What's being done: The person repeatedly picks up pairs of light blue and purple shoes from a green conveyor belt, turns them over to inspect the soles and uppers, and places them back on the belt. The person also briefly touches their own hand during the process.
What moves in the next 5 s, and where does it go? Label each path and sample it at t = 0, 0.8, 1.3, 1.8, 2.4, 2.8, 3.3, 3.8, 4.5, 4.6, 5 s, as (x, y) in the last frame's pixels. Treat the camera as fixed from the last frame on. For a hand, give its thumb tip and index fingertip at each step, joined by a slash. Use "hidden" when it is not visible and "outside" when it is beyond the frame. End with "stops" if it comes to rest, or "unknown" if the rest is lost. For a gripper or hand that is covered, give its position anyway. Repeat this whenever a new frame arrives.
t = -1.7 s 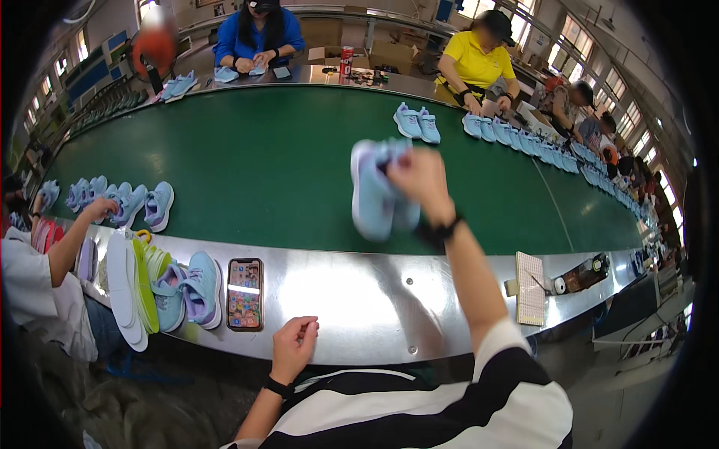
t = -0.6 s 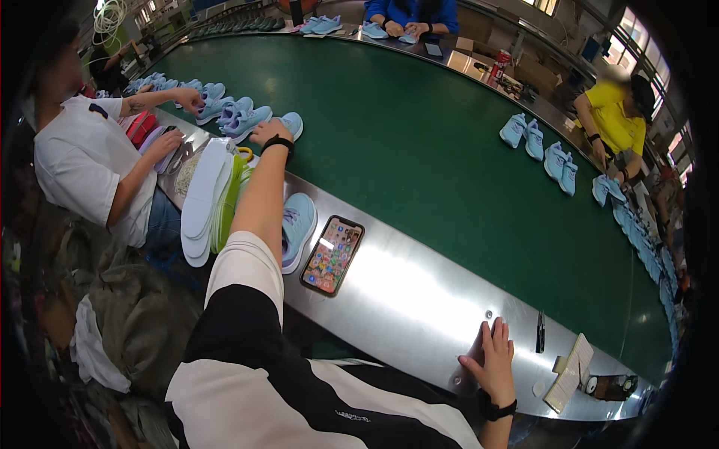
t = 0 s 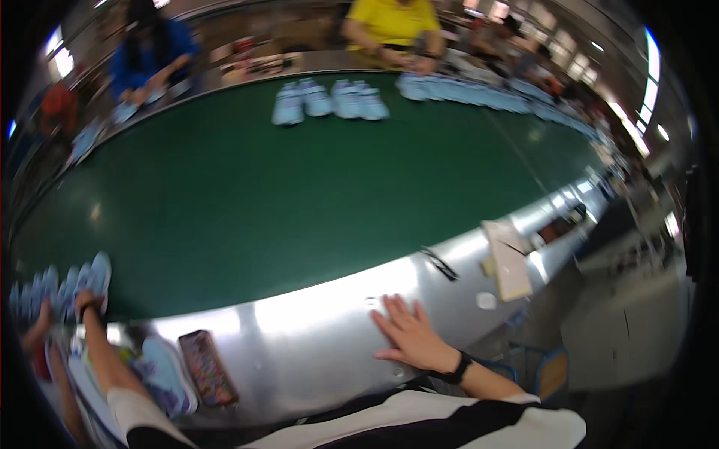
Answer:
pair of light blue and purple shoes: (90, 285) (396, 346) (357, 343) (349, 363) (335, 346) (331, 338) (354, 350) (333, 336) (356, 313) (352, 281) (307, 117)
left hand: (100, 292)/(88, 275) (314, 345)/(301, 336) (313, 353)/(309, 328) (320, 380)/(302, 349) (278, 355)/(304, 338) (280, 359)/(293, 333) (335, 385)/(314, 346) (316, 367)/(295, 343) (297, 371)/(297, 358) stops
right hand: (377, 357)/(376, 311) (372, 339)/(383, 304) (385, 329)/(370, 308) (378, 359)/(376, 322) (382, 316)/(351, 320) (386, 316)/(357, 306) (404, 316)/(369, 313) (357, 366)/(338, 365) (372, 329)/(381, 322) (367, 289)/(379, 281) (345, 48)/(359, 41)

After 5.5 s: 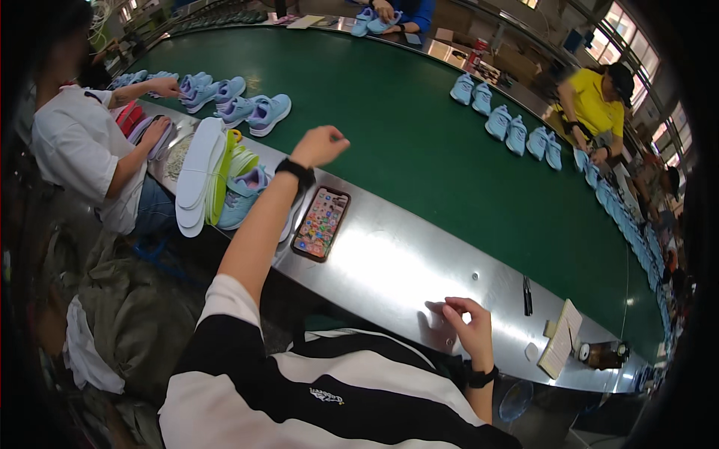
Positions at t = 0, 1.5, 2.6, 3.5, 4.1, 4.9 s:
pair of light blue and purple shoes: (255, 112) (428, 283) (417, 279) (414, 263) (406, 272) (428, 260)
left hand: (346, 144)/(336, 138) (399, 294)/(389, 265) (392, 280)/(390, 245) (387, 266)/(387, 235) (385, 275)/(384, 255) (367, 271)/(371, 269)
right hand: (445, 309)/(447, 302) (441, 303)/(458, 291) (445, 307)/(470, 279) (464, 299)/(482, 265) (447, 296)/(477, 269) (451, 257)/(464, 256)

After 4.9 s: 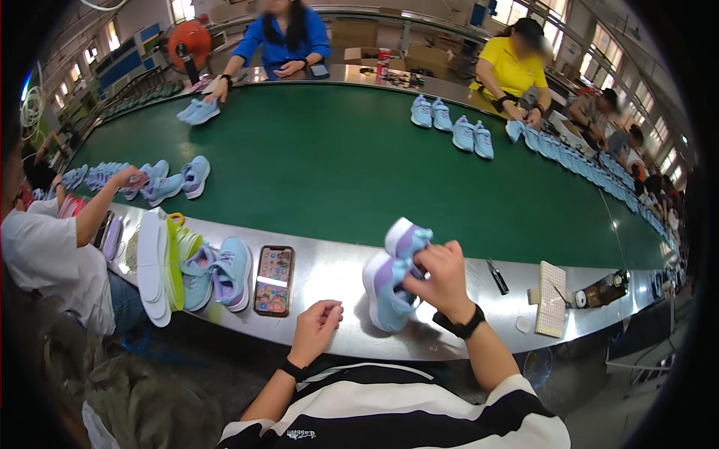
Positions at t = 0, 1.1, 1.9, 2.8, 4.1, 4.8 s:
pair of light blue and purple shoes: (395, 277) (414, 118) stops
pair of light blue and purple shoes: (182, 181) (186, 183) (191, 182) (389, 314) (394, 303) (388, 265)
left hand: (336, 311)/(339, 307) (222, 172)/(213, 165) (208, 192)/(195, 175) (360, 344)/(355, 306) (373, 335)/(376, 304) (343, 278)/(365, 278)
right hand: (407, 274)/(418, 269) (408, 335)/(406, 324) (406, 327)/(406, 324) (422, 310)/(437, 289) (419, 334)/(421, 301) (438, 274)/(413, 268)

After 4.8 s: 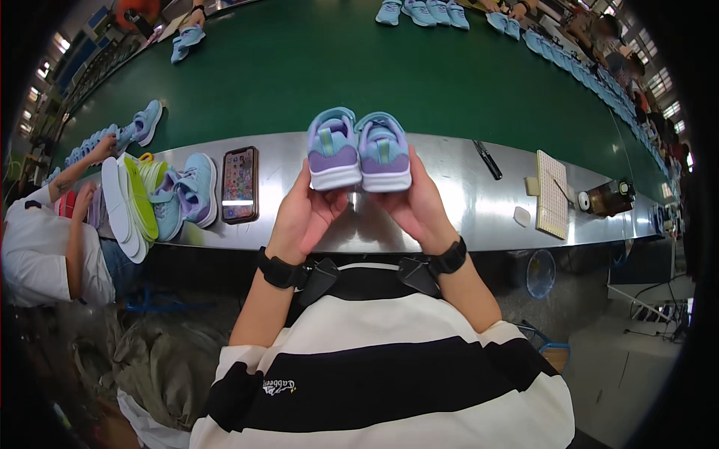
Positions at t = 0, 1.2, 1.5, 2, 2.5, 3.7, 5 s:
pair of light blue and purple shoes: (359, 150) (362, 181) (387, 113) (372, 3) stops
pair of light blue and purple shoes: (140, 126) (140, 126) (140, 126) (140, 126) (140, 126) (182, 108) (310, 165)
left hand: (304, 165)/(329, 162) (308, 200)/(303, 183) (315, 208)/(311, 194) (317, 208)/(318, 201) (223, 82)/(218, 85) (197, 121)/(189, 109) (329, 202)/(316, 167)
right hand: (412, 149)/(382, 145) (387, 190)/(395, 185) (400, 94)/(418, 95) (359, 63)/(368, 50) (406, 241)/(406, 212) (409, 233)/(409, 216) (400, 205)/(409, 175)

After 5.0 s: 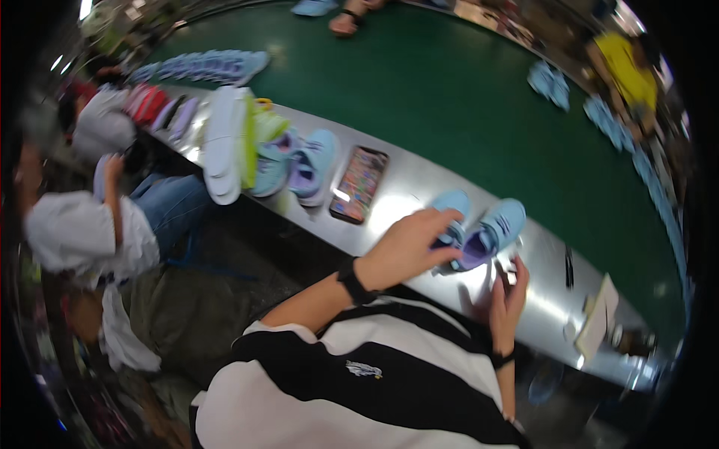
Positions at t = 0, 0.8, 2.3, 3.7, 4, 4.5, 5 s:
pair of light blue and purple shoes: (472, 228) (474, 239) (471, 249) (568, 98) stops
left hand: (454, 258)/(456, 219) (437, 239)/(447, 225) (449, 227)/(473, 231) (430, 238)/(436, 237) (429, 240)/(434, 237) (419, 236)/(426, 209) (421, 244)/(424, 207)
right hand: (497, 283)/(515, 260) (498, 280)/(502, 253) (540, 272)/(524, 250) (599, 34)/(614, 41) (515, 219)/(518, 198) (508, 252)/(496, 250) (529, 242)/(504, 241)

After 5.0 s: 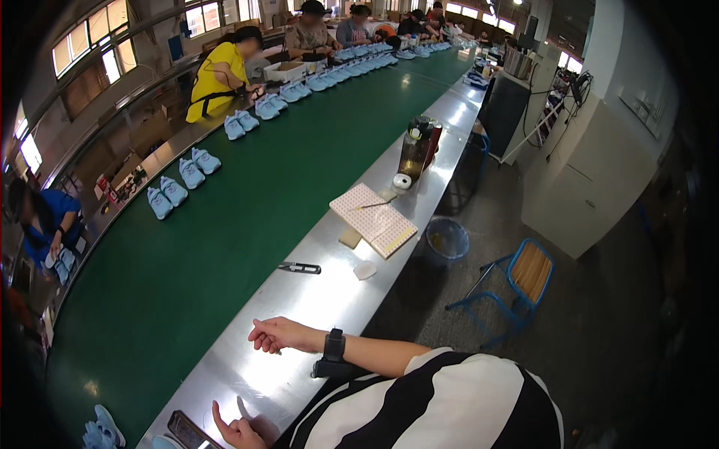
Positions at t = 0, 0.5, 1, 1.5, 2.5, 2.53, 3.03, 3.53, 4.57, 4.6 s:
left hand: (243, 415)/(214, 402) (248, 427)/(214, 405) (242, 417)/(222, 405) (201, 414)/(179, 384) outside/(203, 421) outside/(203, 421) outside/(214, 424) outside/(213, 425) outside/(224, 431) outside/(225, 431)
right hand: (255, 320)/(252, 342) (255, 324)/(252, 342) (255, 325)/(253, 342) (242, 404)/(226, 395) (255, 445)/(247, 435) (256, 445)/(248, 435) (260, 442)/(252, 433) stops

